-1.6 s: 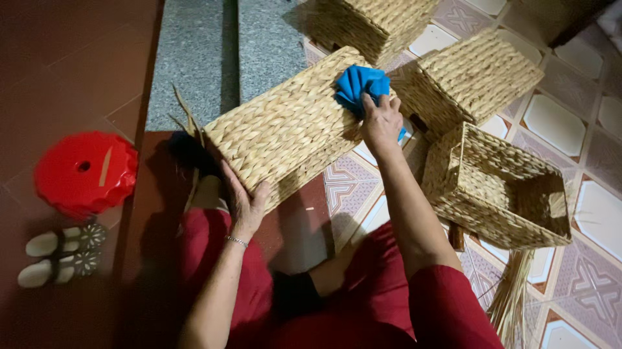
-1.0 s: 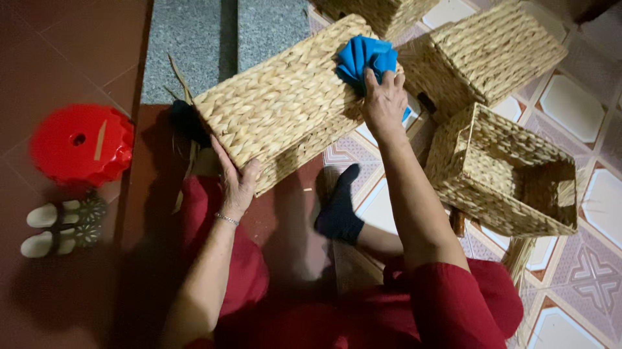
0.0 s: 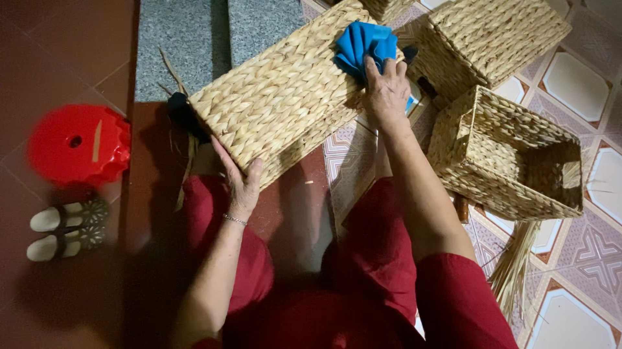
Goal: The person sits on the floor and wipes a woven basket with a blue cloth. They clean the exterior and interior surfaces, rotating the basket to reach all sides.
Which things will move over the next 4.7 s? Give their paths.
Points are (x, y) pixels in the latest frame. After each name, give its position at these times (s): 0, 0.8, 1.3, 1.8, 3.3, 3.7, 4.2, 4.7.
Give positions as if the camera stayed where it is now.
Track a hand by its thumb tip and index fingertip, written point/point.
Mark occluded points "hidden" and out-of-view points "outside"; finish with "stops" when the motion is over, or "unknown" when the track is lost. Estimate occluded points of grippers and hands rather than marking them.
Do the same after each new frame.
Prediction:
rectangular woven basket: (290, 95) (319, 37) (338, 39) (374, 80) (344, 51) (339, 54) (340, 64) (328, 74)
blue cloth: (366, 50) (276, 82) outside (387, 67) (419, 67) (434, 29) (333, 80) (288, 61)
left hand: (259, 161)/(212, 137) (285, 123)/(241, 98) (319, 113)/(274, 89) (349, 165)/(303, 138) (315, 104)/(280, 72) (318, 127)/(286, 96) (292, 137)/(275, 120) (261, 123)/(273, 117)
right hand: (368, 91)/(366, 58) (306, 113)/(298, 86) (410, 36)/(406, 5) (414, 100)/(400, 90) (411, 83)/(421, 69) (424, 64)/(429, 38) (363, 100)/(348, 86) (318, 82)/(300, 65)

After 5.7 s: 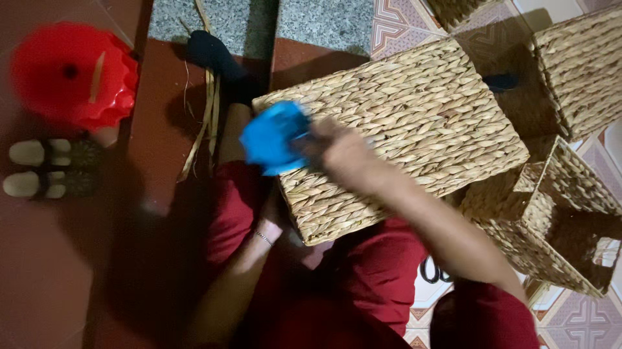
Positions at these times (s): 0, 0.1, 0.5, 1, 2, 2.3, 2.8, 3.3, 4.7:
rectangular woven basket: (389, 139) (385, 139) (388, 143) (389, 154) (378, 135) (385, 160) (384, 199) (391, 241) (417, 189)
blue cloth: (276, 138) (369, 83) (436, 94) (496, 120) (492, 145) (575, 133) (471, 199) (495, 158) (546, 137)
left hand: (282, 173)/(303, 166) (277, 173)/(294, 166) (284, 176)/(304, 168) (279, 180)/(306, 170) (237, 146)/(262, 134) (234, 171)/(256, 158) (240, 222)/(260, 210) (272, 244)/(279, 249) (429, 122)/(404, 94)
right hand: (323, 158)/(309, 143) (404, 118)/(402, 86) (453, 129)/(443, 106) (513, 163)/(508, 133) (489, 124)/(495, 110) (570, 141)/(572, 140) (480, 219)/(479, 209) (508, 192)/(507, 160) (525, 168)/(548, 149)

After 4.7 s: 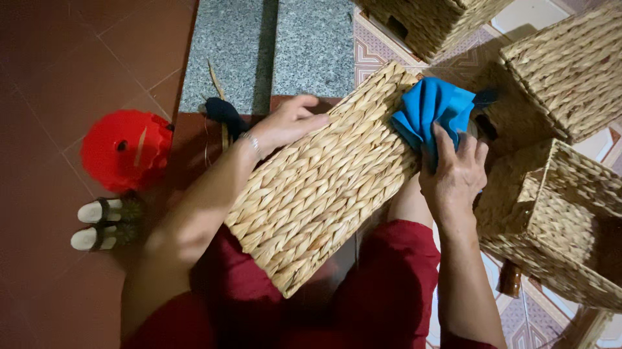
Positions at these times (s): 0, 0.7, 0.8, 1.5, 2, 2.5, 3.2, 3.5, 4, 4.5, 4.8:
rectangular woven basket: (332, 182) (333, 171) (332, 172) (337, 181) (323, 193) (324, 182) (331, 196) (328, 201) (323, 215) stops
blue cloth: (432, 114) (428, 105) (427, 107) (429, 117) (420, 126) (419, 117) (355, 153) (197, 291) (340, 144) (322, 154) (350, 150)
left hand: (326, 119)/(316, 102) (345, 117)/(352, 107) (344, 118)/(343, 102) (340, 132)/(343, 134) (313, 128)/(317, 132) (322, 129)/(325, 119) (222, 212)/(236, 213) (210, 223)/(228, 222) (212, 218)/(235, 218) (207, 220)/(226, 222) (209, 219)/(228, 224)
right hand: (427, 147)/(435, 124) (422, 142)/(429, 118) (422, 142)/(429, 121) (422, 152)/(430, 132) (414, 162)/(420, 139) (413, 151)/(419, 132) (369, 188)/(356, 160) (241, 324)/(213, 312) (359, 188)/(340, 152) (345, 182)/(349, 159) (369, 184)/(349, 160)

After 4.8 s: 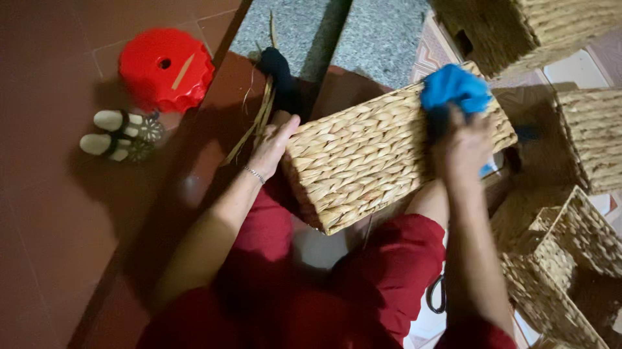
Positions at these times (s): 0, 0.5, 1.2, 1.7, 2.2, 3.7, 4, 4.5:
rectangular woven basket: (394, 150) (388, 151) (394, 144) (411, 172) (441, 168) (450, 182) (473, 180) (449, 141)
blue cloth: (455, 95) (357, 142) (316, 191) (563, 179) (600, 181) (548, 165) (500, 172) (578, 136)
left hand: (294, 122)/(299, 137) (288, 123)/(295, 128) (285, 147)/(289, 147) (332, 142)/(331, 158) (433, 108)/(433, 112) (433, 135)/(432, 120) (436, 120)/(422, 125) (425, 67)/(411, 80)
right hand: (454, 133)/(451, 103) (402, 162)/(383, 149) (337, 226)/(331, 202) (528, 208)/(561, 200) (583, 201)/(607, 192) (504, 199)/(550, 184) (480, 209)/(500, 190) (541, 155)/(579, 141)

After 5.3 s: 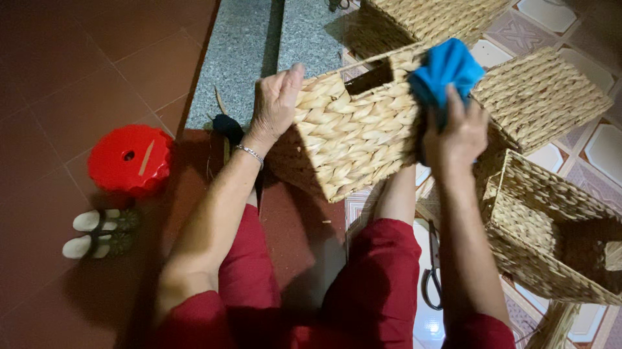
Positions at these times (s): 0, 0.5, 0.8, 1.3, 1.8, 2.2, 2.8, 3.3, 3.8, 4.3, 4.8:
rectangular woven basket: (355, 124) (358, 124) (350, 125) (346, 113) (355, 108) (349, 112) (352, 125) (357, 156) (347, 189) (318, 184) (309, 159)
blue cloth: (445, 76) (367, 78) (412, 61) (433, 75) (303, 143) (438, 71) (434, 47) (340, 192) (451, 225) (376, 265) (351, 205)
left hand: (297, 66)/(294, 85) (289, 67)/(289, 86) (284, 62)/(283, 93) (282, 58)/(281, 82) (287, 54)/(284, 77) (287, 45)/(282, 78) (304, 71)/(296, 91) (299, 107)/(296, 116) (294, 217)/(277, 228) (237, 203)/(239, 191) (247, 202)/(240, 189)
right hand: (434, 110)/(447, 83) (391, 119)/(382, 92) (403, 107)/(416, 72) (429, 115)/(437, 88) (338, 180)/(318, 158) (423, 101)/(440, 78) (433, 88)/(439, 59) (363, 211)/(353, 197) (446, 239)/(447, 233) (375, 275)/(378, 259) (362, 235)/(355, 209)

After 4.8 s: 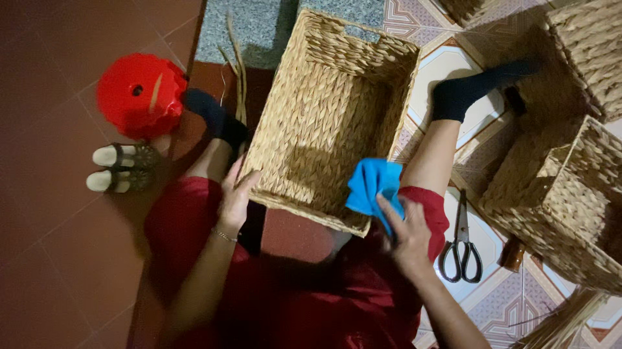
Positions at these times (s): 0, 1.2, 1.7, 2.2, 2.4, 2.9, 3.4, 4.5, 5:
rectangular woven basket: (330, 124) (332, 139) (340, 124) (337, 119) (337, 118) (336, 118) (337, 116) (321, 126) (329, 121)
blue cloth: (375, 191) (425, 248) (403, 166) (400, 158) (400, 158) (401, 153) (400, 148) (408, 153) (412, 151)
left hand: (256, 173)/(249, 155) (261, 185)/(244, 167) (393, 187)/(391, 167) (382, 166)/(381, 162) (378, 164)/(377, 161) (380, 161)/(380, 161) (388, 161)/(387, 156) (380, 164)/(379, 143) (399, 135)/(405, 124)
right hand: (383, 225)/(380, 198) (436, 257)/(436, 241) (404, 164)/(411, 154) (398, 157)/(403, 148) (399, 155)/(404, 146) (397, 149)/(403, 141) (396, 149)/(402, 141) (414, 153)/(417, 146) (416, 149)/(419, 142)

